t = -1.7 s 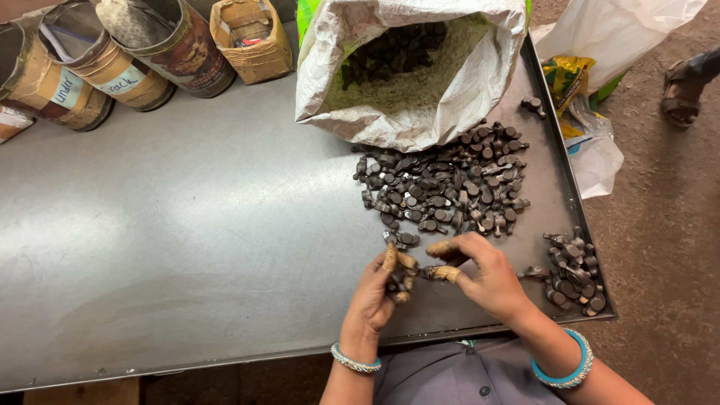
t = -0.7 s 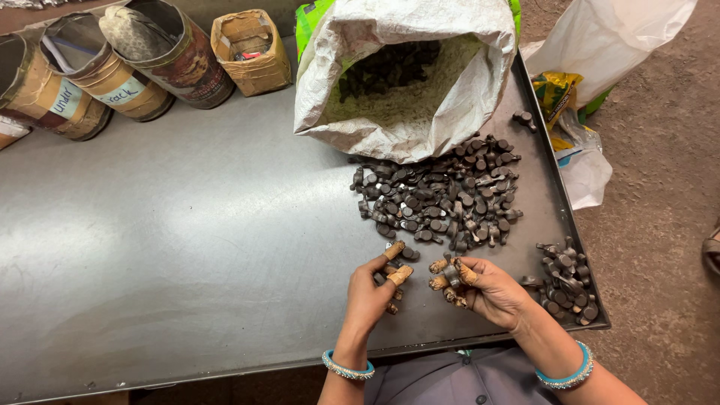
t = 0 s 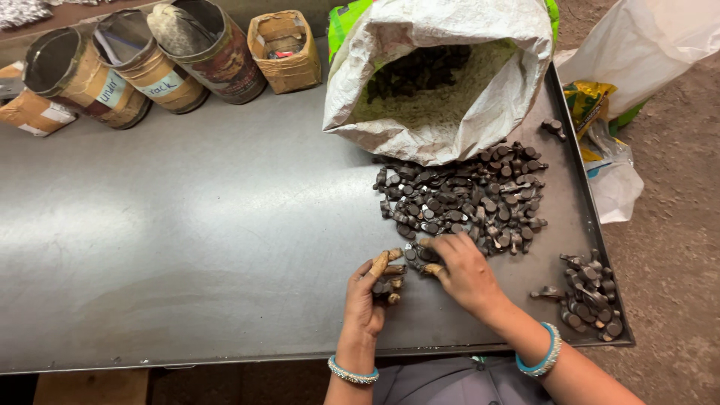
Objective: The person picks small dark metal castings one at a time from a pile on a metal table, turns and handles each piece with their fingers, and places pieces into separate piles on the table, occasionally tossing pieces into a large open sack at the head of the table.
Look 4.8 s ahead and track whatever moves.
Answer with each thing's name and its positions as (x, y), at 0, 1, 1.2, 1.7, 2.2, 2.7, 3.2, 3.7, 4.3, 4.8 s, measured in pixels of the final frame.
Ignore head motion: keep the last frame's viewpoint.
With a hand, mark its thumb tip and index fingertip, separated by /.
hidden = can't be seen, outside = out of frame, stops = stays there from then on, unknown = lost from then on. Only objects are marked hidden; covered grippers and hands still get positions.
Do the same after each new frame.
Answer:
handful of dark metal castings: (382, 289) (404, 302) (407, 297) (387, 297) (417, 304) (423, 305) (412, 155) hidden hidden hidden
small dark metal casting: (428, 254) (446, 267) (443, 271) hidden hidden hidden hidden hidden hidden hidden
small dark metal casting: hidden hidden hidden (430, 257) (455, 273) (441, 290) hidden hidden hidden hidden
small dark metal casting: hidden hidden hidden hidden hidden hidden hidden (449, 268) (464, 268) (454, 273)
left hand: (382, 259)/(392, 255) (405, 272)/(418, 268) (393, 264)/(415, 272) (392, 271)/(398, 267) (425, 279)/(425, 279) (414, 269)/(434, 283) (387, 123)/(417, 124) (405, 205)/(394, 181) (433, 269)/(416, 222) (440, 283)/(436, 272)
right hand: (431, 268)/(426, 242) (458, 269)/(442, 263) (437, 270)/(430, 254) (438, 263)/(433, 243) (469, 273)/(465, 252) (443, 291)/(440, 275) (441, 267)/(428, 253) (455, 268)/(452, 254) (481, 271)/(482, 254) (470, 275)/(464, 260)

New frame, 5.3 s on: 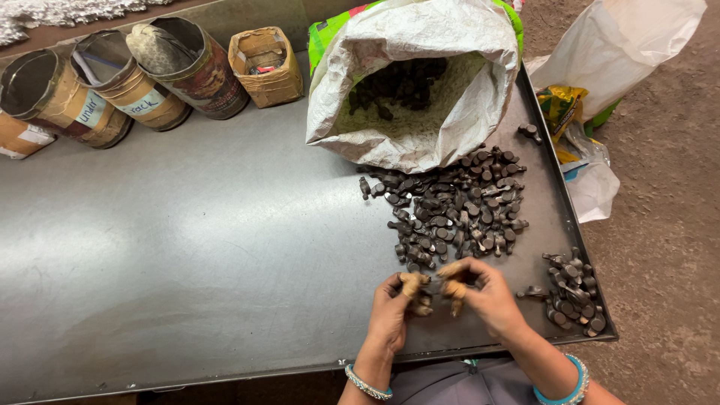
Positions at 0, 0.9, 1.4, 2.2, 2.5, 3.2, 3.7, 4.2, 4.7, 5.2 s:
small dark metal casting: hidden (433, 274) (438, 277) (428, 296) hidden hidden hidden hidden hidden hidden
handful of dark metal castings: hidden (397, 285) (417, 293) (415, 304) (383, 278) (389, 280) (394, 286) (393, 276) (397, 275) (400, 285)
small dark metal casting: hidden hidden hidden hidden (430, 260) (444, 277) (450, 277) (651, 297) (643, 311) hidden
left hand: (415, 279)/(421, 278) (412, 270)/(417, 263) (416, 270)/(421, 277) (409, 271)/(422, 283) (393, 262)/(400, 260) (402, 268)/(400, 252) (412, 276)/(416, 274) (405, 271)/(395, 262) (412, 272)/(405, 273) (420, 272)/(418, 273)
right hand: (446, 284)/(442, 271) (448, 282)/(447, 265) (453, 272)/(446, 263) (444, 290)/(437, 281) (434, 274)/(429, 247) (447, 288)/(452, 264) (453, 290)/(456, 260) (641, 306)/(650, 286) (626, 302)/(642, 287) (452, 289)/(446, 265)

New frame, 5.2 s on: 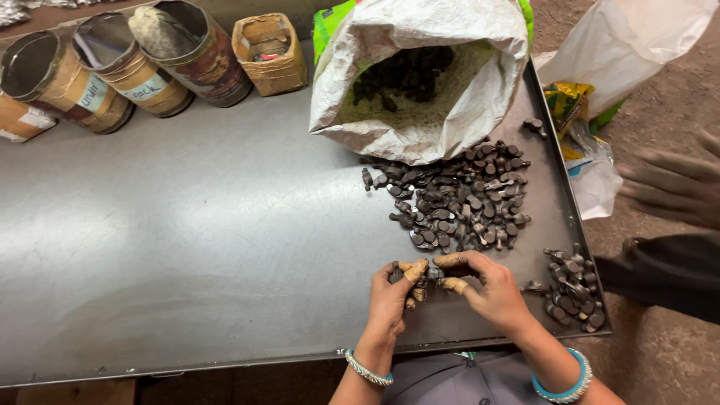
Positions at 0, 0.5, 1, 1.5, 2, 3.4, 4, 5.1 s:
handful of dark metal castings: (399, 278) (405, 286) (419, 280) (401, 272) (383, 263) (404, 287) (390, 241) (411, 300)
small dark metal casting: (435, 271) (448, 272) (510, 288) (625, 309) hidden hidden hidden hidden
left hand: (420, 266)/(418, 266) (430, 281)/(424, 274) (442, 277)/(440, 278) (423, 259)/(431, 239) (400, 252)/(403, 244) (403, 257)/(411, 260) (406, 237)/(392, 220) (408, 268)/(422, 275)
right hand: (451, 282)/(446, 259) (460, 275)/(455, 257) (512, 294)/(508, 275) (642, 304)/(657, 302) (433, 295)/(426, 275) (438, 258)/(432, 242) (444, 285)/(432, 260) (450, 270)/(443, 251)

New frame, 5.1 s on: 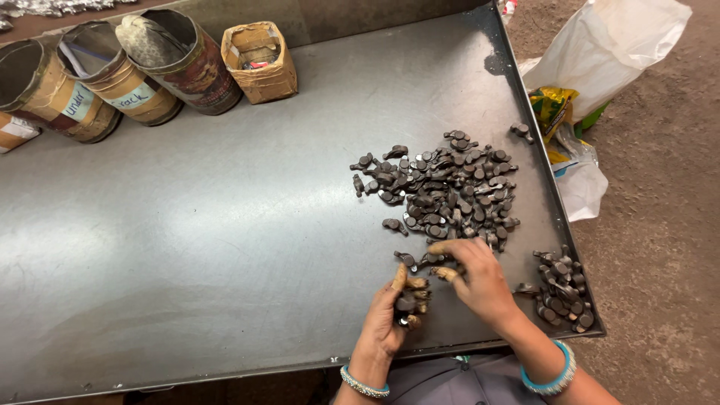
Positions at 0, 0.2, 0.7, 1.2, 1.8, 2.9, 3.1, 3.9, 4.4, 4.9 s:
handful of dark metal castings: (405, 305) (394, 298) (393, 298) (385, 297) (382, 296) (396, 278) (379, 266) (362, 203) (368, 270) (360, 299)
small dark metal casting: (433, 259) (429, 260) (447, 281) hidden hidden hidden hidden hidden hidden hidden
small dark metal casting: hidden hidden hidden (421, 257) (425, 271) (621, 313) (594, 319) hidden hidden hidden
left hand: (401, 273)/(415, 280) (398, 273)/(402, 269) (400, 274)/(402, 269) (366, 264)/(395, 269) (367, 263)/(389, 266) (394, 253)/(399, 247) (388, 248)/(387, 234) (388, 196)/(372, 164) (385, 262)/(382, 239) (364, 278)/(367, 266)
right hand: (443, 274)/(435, 255) (444, 264)/(424, 245) (456, 279)/(451, 262) (416, 271)/(413, 244) (435, 274)/(429, 262) (618, 315)/(632, 303) (614, 303)/(632, 296) (394, 171)/(377, 149) (422, 238)/(402, 225) (436, 312)/(429, 289)

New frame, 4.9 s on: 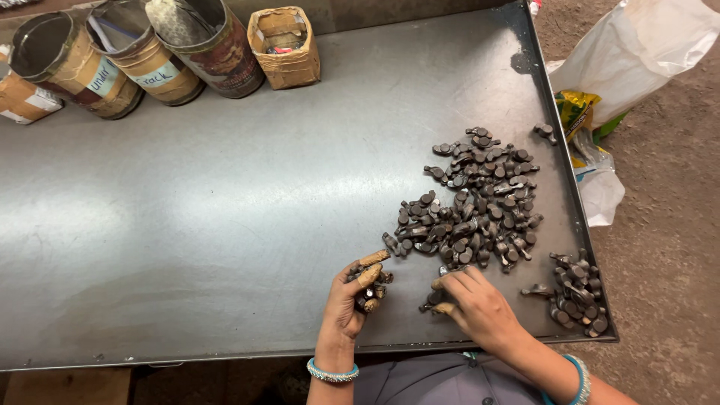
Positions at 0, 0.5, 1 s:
handful of dark metal castings: (368, 291) (386, 291) (396, 296)
small dark metal casting: (432, 300) (440, 281) (473, 275)
left hand: (373, 271)/(376, 259) (390, 270)/(397, 259) (400, 275)/(408, 265)
right hand: (444, 309)/(437, 286) (449, 289)/(456, 272) (487, 272)/(463, 262)

